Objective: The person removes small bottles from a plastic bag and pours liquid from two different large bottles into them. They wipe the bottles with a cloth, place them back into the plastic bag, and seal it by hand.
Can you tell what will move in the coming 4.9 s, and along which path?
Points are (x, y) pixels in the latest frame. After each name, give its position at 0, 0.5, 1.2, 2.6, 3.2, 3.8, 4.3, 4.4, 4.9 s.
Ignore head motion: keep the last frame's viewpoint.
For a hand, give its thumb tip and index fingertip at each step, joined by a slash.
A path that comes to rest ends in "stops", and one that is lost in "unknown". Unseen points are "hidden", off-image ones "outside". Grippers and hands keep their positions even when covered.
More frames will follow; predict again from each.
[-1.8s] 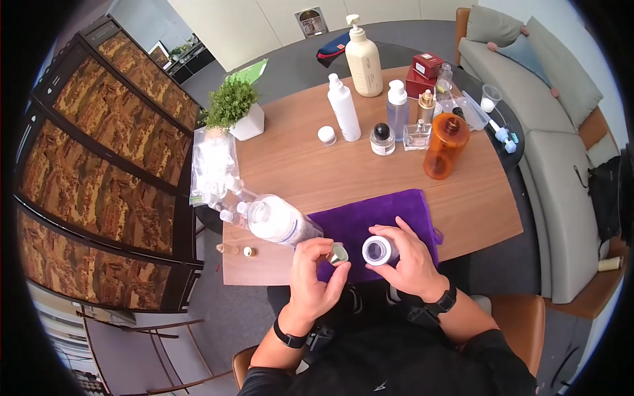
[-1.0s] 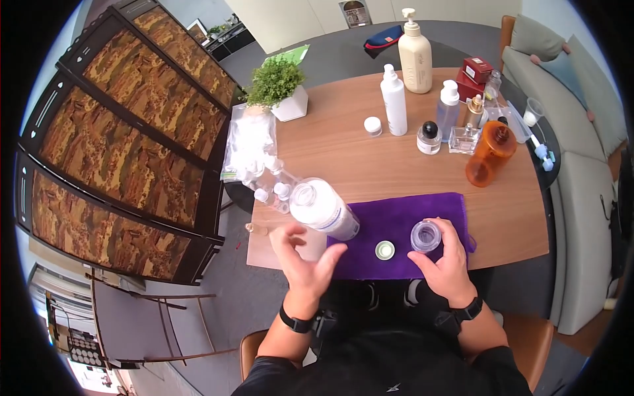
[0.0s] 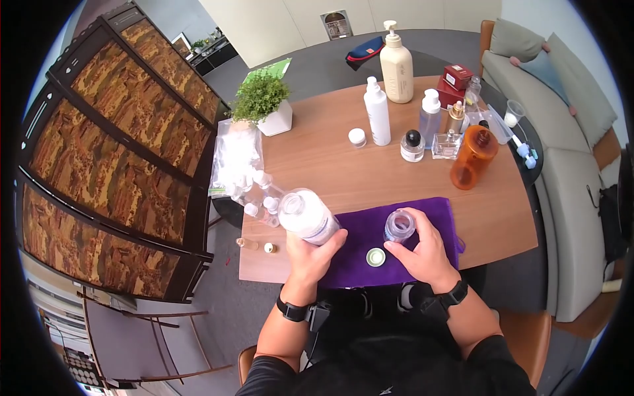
large clear bottle with white label: (311, 220) (369, 192) (383, 203) (391, 205) (394, 220) stops
small wide-mouth clear bottle: (399, 227) (418, 243) (391, 267) (348, 232) stops
left hand: (344, 234)/(325, 210) (397, 227)/(368, 186) (400, 282)/(379, 249) (354, 253)/(333, 222) (354, 252)/(334, 222) stops
right hand: (386, 244)/(400, 212) (398, 256)/(418, 226) (375, 278)/(390, 247) (377, 233)/(382, 177) (393, 251)/(376, 206) (393, 245)/(374, 208) stops

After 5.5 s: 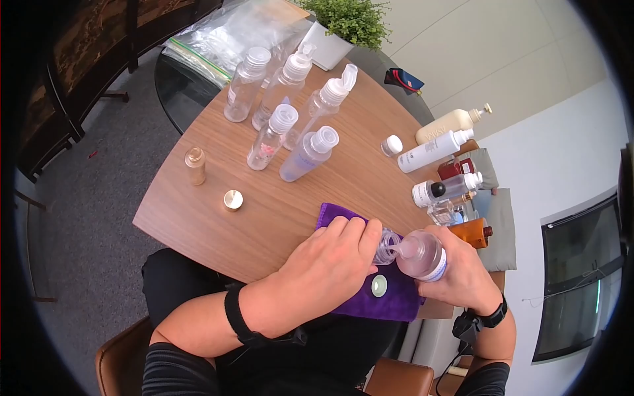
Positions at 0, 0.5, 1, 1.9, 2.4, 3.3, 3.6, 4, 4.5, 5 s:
large clear bottle with white label: (422, 256) (422, 257) (422, 256) (421, 256) (420, 258) (454, 271) (453, 268) (454, 268) (458, 268) (453, 267)
small wide-mouth clear bottle: (384, 247) (384, 248) (380, 247) (379, 246) (380, 245) (357, 244) stops
silver metal cap: (378, 285) (378, 285) (378, 285) (378, 285) (378, 285) (378, 285) (378, 285) (385, 295) (393, 243) (394, 245)
left hand: (372, 267)/(372, 228) (372, 267)/(373, 227) (369, 269)/(370, 194) (365, 274)/(365, 192) (363, 272)/(370, 195) (366, 271)/(376, 196) (380, 319)/(410, 291) (372, 314)/(396, 294) (378, 254)/(396, 228) (367, 257)/(396, 232)
right hand: (418, 285)/(420, 238) (421, 285)/(422, 237) (423, 288)/(423, 236) (421, 284)/(422, 236) (415, 285)/(416, 239) (434, 278)/(459, 247) (432, 279)/(458, 246) (431, 280)/(461, 248) (437, 283)/(465, 248) (433, 283)/(459, 247)

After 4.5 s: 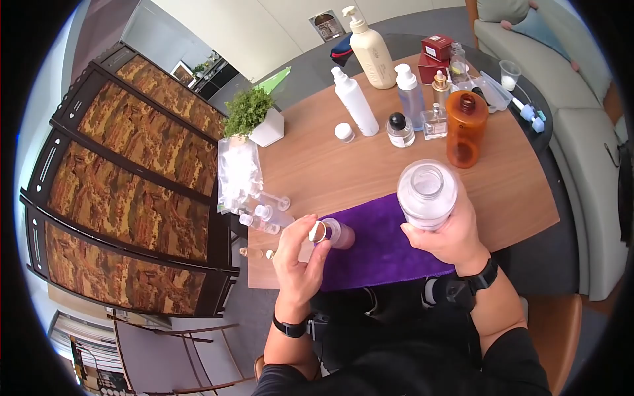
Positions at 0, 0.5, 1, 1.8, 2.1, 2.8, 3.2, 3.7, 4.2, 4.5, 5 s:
large clear bottle with white label: (428, 196) (426, 197) (428, 197) (416, 202) stops
small wide-mouth clear bottle: (339, 236) (339, 236) (340, 234) (414, 161) (426, 156) stops
silver metal cap: (319, 232) (328, 230) (327, 231) (408, 149) (422, 145) (426, 141) stops
small frosted lavender bottle: (276, 218) (276, 218) (276, 218) (276, 218) (276, 218) (276, 218) (276, 213) (364, 254) (370, 254) (375, 252) (347, 238)
small clear plastic cap: (262, 211) (262, 211) (262, 211) (262, 211) hidden hidden hidden (354, 249) (328, 228) (334, 228) (334, 228)
left hand: (326, 241)/(314, 221) (335, 243)/(327, 219) (345, 246)/(327, 221) (418, 178)/(406, 141) (426, 175)/(415, 132) (277, 222)/(249, 202) (290, 221)/(270, 204) (358, 264)/(347, 232) (330, 234)/(325, 218) (340, 250)/(324, 225) (354, 251)/(340, 225)
right hand: (404, 231)/(421, 168) (404, 232)/(421, 170) (403, 233)/(421, 171) (395, 235)/(421, 175) (396, 236)/(420, 177) (404, 237)/(432, 166) (446, 263)/(499, 203) (368, 263)/(367, 234) (367, 266)/(367, 240) (366, 265)/(369, 239) (386, 289)/(400, 264)

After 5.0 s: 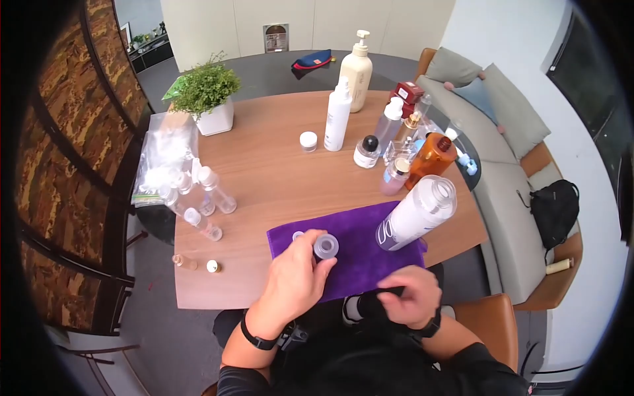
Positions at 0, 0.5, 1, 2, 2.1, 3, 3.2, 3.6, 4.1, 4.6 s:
large clear bottle with white label: (417, 213) (412, 215) (405, 223) (378, 235) stops
small frosted lavender bottle: (324, 247) (332, 247) (336, 246) stops
right hand: (370, 296)/(390, 269) (403, 229)/(430, 167) (386, 248)/(394, 197) (377, 259)/(363, 219) (377, 258)/(362, 218) (382, 258)/(362, 215) stops

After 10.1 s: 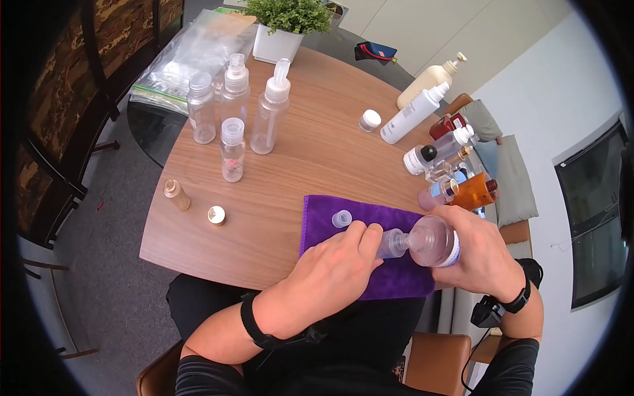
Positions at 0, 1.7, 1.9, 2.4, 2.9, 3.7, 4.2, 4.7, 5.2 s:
large clear bottle with white label: (434, 242) (433, 242) (431, 242) (470, 228) (473, 227) stops
small frosted lavender bottle: (391, 244) (391, 244) (390, 244) (385, 244) (373, 246) (384, 251) (397, 255) (398, 259) (401, 259)
small clear plastic cap: (342, 219) (342, 219) (342, 219) (342, 219) (342, 219) (342, 219) (357, 221) (408, 252) (412, 252)
left hand: (374, 264)/(373, 235) (374, 264)/(374, 236) (374, 263)/(374, 235) (374, 263)/(377, 232) (370, 261)/(380, 230) (373, 275)/(375, 239) (359, 230)/(365, 209) (402, 265)/(419, 245) (403, 268)/(425, 238)
right hand: (436, 268)/(434, 215) (437, 265)/(433, 218) (434, 265)/(432, 217) (447, 251)/(465, 196) (461, 234)/(478, 195) (380, 267)/(395, 234) (385, 269)/(405, 240) (387, 272)/(409, 243) (391, 270)/(411, 244)

